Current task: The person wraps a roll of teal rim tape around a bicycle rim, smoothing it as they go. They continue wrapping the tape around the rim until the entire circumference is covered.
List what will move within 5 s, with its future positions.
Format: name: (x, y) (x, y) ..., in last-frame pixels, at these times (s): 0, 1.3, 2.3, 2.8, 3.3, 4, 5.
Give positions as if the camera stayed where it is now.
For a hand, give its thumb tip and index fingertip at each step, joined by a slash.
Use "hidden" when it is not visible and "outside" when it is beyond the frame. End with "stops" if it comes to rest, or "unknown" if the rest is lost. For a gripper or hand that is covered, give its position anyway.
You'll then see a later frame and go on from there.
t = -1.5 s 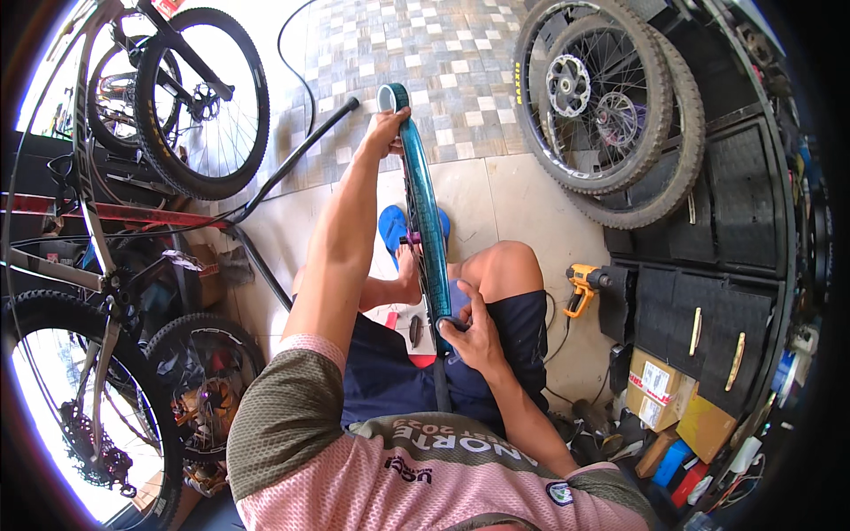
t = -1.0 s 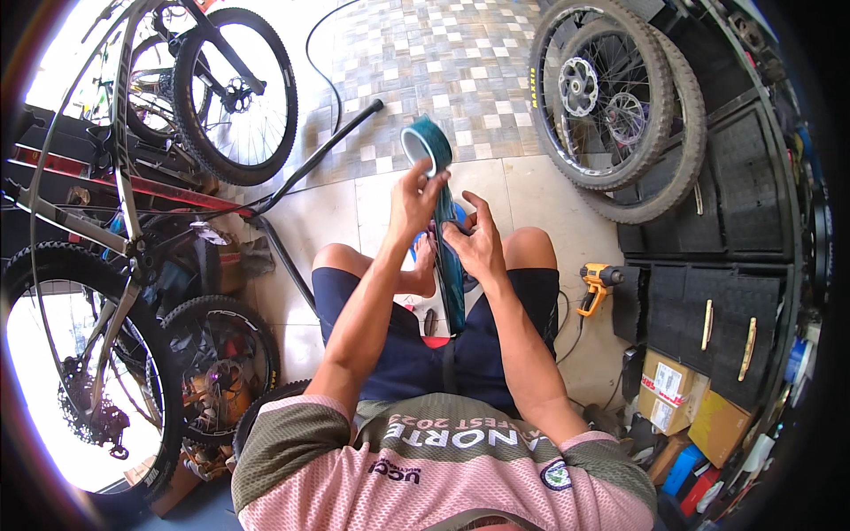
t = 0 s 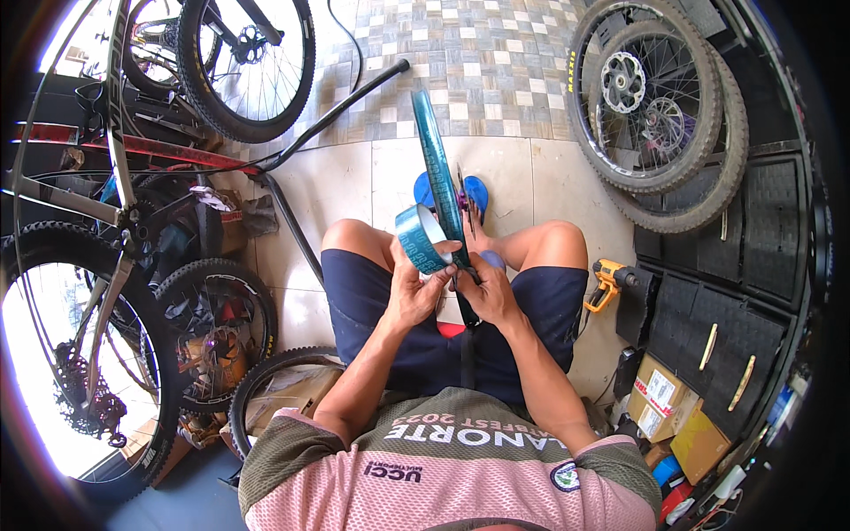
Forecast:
roll of teal rim tape: (424, 239) (440, 1) (416, 20) (420, 35) (422, 48) (425, 60) (425, 62)
left hand: (451, 268)/(451, 248) (445, 9)/(453, 4) (433, 47)/(430, 33) (439, 58)/(437, 43) (441, 70)/(439, 59) (441, 81)/(440, 68) (443, 83)/(440, 71)

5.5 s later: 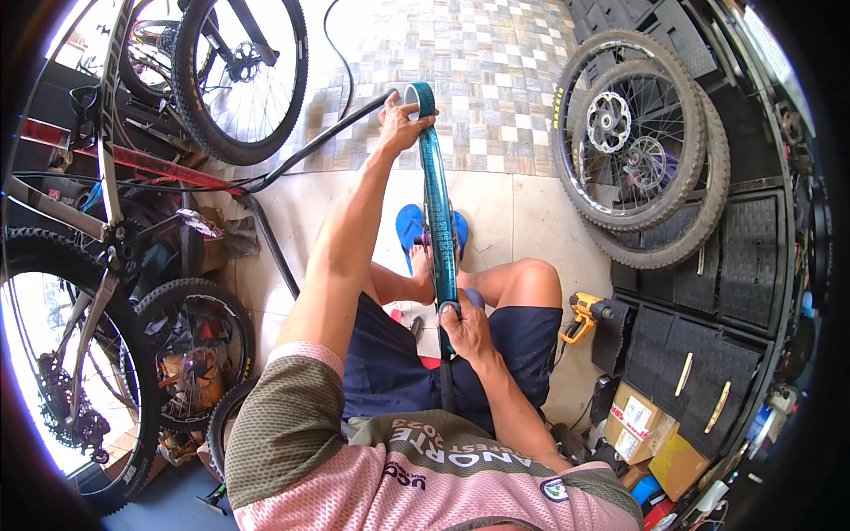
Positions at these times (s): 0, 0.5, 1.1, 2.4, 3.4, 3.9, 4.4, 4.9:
roll of teal rim tape: (418, 101) (428, 103) (431, 105) (445, 249) (433, 136) (414, 58) (416, 53) (415, 73)
small blue-grey cloth: (466, 300) (466, 284) (472, 199) (462, 299) stops
left hand: (433, 121)/(431, 110) (440, 122)/(438, 126) (444, 121)/(438, 120) (449, 282)/(451, 263) (441, 118)/(455, 118) (436, 70)/(434, 65) (437, 81)/(434, 70) (439, 97)/(428, 86)
right hand: (442, 307)/(441, 301) (446, 282)/(468, 250) (435, 138)/(457, 133) (450, 299)/(447, 284) stops

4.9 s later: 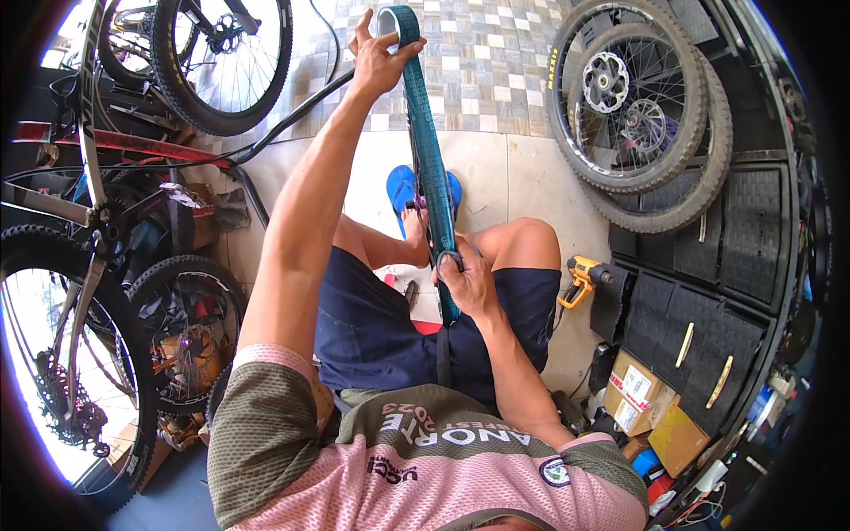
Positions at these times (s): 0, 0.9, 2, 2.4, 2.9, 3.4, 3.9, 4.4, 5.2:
roll of teal rim tape: (398, 28) (400, 36) (433, 56) (456, 56) (422, 58) (419, 58) (415, 61) (420, 61) (436, 95)
bicycle wheel with teal-taped rim and purple hub: (429, 202) (430, 200) (441, 196) (449, 194) (430, 198) (432, 200) (434, 200) (436, 200) (441, 210)
small blue-grey cloth: (453, 260) (453, 258) (461, 266) (464, 269) (446, 263) (460, 233) (459, 161) (457, 202) (463, 248)
left hand: (424, 51)/(413, 41) (427, 57)/(410, 51) (451, 77)/(437, 70) (471, 74)/(454, 80) (439, 77)/(428, 86) (435, 77)/(427, 87) (434, 79)/(424, 85) (437, 81)/(428, 87) (453, 130)/(440, 120)
right hand: (440, 255)/(435, 241) (440, 254)/(435, 239) (463, 253)/(451, 239) (479, 249)/(482, 220) (436, 257)/(438, 231) (434, 169)/(461, 138) (424, 104)/(452, 91) (445, 198)/(464, 173) (447, 243)/(470, 209)

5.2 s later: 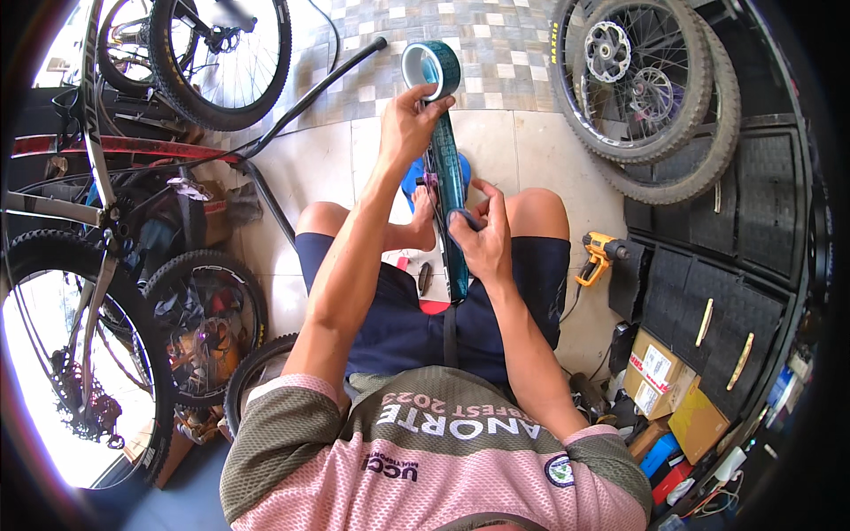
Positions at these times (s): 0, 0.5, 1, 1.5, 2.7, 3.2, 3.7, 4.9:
roll of teal rim tape: (432, 70) (414, 76) (390, 67) (368, 79) (430, 323) (434, 324) (416, 310) (451, 312)
bicycle wheel with teal-taped rim and purple hub: (444, 183) (438, 189) (428, 193) (420, 182) (426, 170) (428, 171) (422, 161) (438, 155)
small blue-grey cloth: (467, 220) (459, 182) (468, 255) (432, 221) (464, 233) (466, 235) (451, 205) (449, 229)
left hand: (451, 103)/(438, 95) (435, 108)/(422, 99) (411, 96)/(399, 86) (396, 99)/(391, 87) (458, 353)/(459, 338) (457, 356)/(461, 340) (446, 335)/(442, 306) (466, 342)/(475, 319)
right hand: (450, 215)/(474, 182) (424, 129)/(455, 103) (437, 265)/(459, 228) (419, 222)/(426, 206) (437, 242)/(443, 243) (442, 242)/(446, 245) (430, 197)/(431, 201) (474, 190)/(469, 181)

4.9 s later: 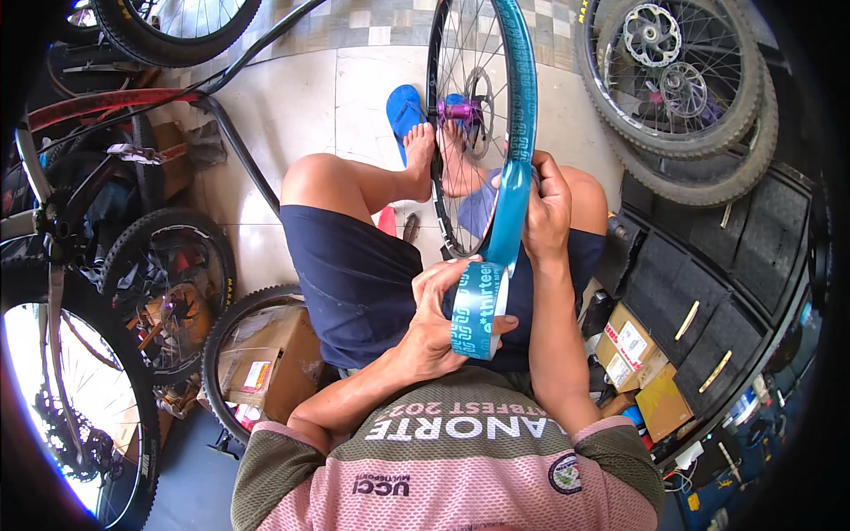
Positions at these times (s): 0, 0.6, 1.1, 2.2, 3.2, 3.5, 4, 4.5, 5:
roll of teal rim tape: (479, 311) (522, 322) (508, 316) (429, 370) (444, 398) (445, 394) (444, 377) (434, 355) (409, 345)
bicycle wheel with teal-taped rim and purple hub: (477, 113) (490, 119) (478, 112) (461, 117) (462, 122) (463, 118) (464, 113) stops
small blue-grey cloth: (481, 207) (503, 208) (492, 205) (488, 199) (492, 205) (495, 199) (494, 196) (487, 224) (533, 172)
left hand: (493, 341)/(512, 326) (510, 354)/(529, 337) (500, 350)/(519, 334) (476, 401)/(482, 390) (477, 425)/(491, 413) (479, 424)/(491, 410) (471, 415)/(481, 401) (471, 404)/(473, 383) (426, 401)/(429, 380)
right hand: (519, 167)/(509, 152) (552, 195)/(550, 178) (528, 189)/(525, 172) (466, 185)/(469, 177) (467, 184)/(469, 179) (472, 179)/(467, 166) (469, 177)/(466, 173) (474, 198)/(470, 189) (557, 137)/(542, 151)

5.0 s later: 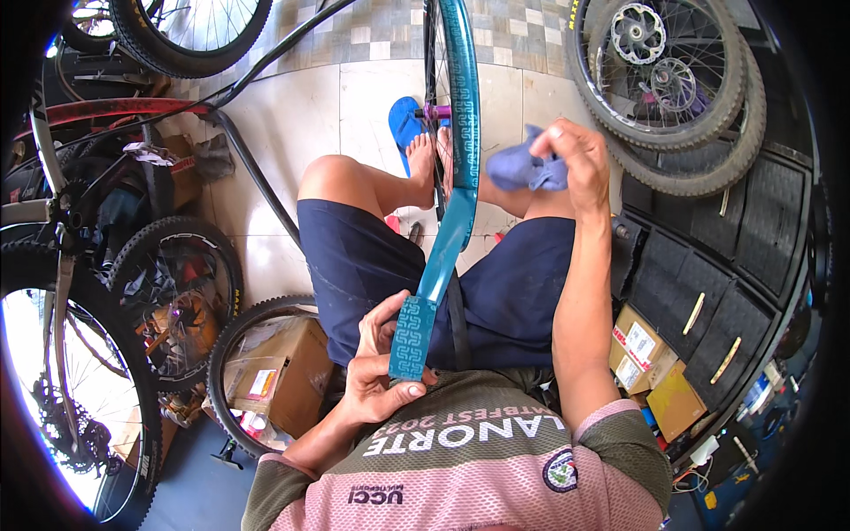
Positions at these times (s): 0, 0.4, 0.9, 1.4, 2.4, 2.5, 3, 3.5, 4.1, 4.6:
roll of teal rim tape: (412, 339) (416, 332) (420, 327) (427, 326) (427, 322) (426, 321) (429, 323) (431, 324) (430, 342) (433, 330)
small blue-grey cloth: (525, 166) (489, 160) stops
left hand: (429, 394)/(432, 374) (427, 389)/(431, 370) (429, 382)/(434, 363) (436, 382)/(441, 364) (435, 372)/(440, 361) (435, 372)/(440, 362) (438, 374)/(441, 361) (441, 377)/(444, 363) (445, 396)/(445, 378) (454, 388)/(454, 369)
right hand: (546, 133)/(533, 148) (477, 151)/(481, 87) (467, 147)/(469, 104) (470, 120)/(468, 110) (479, 175)/(487, 78) (479, 175)/(487, 77) (480, 162)/(491, 80) (466, 141)/(473, 84) (457, 103)/(456, 73) (453, 61)/(447, 38)

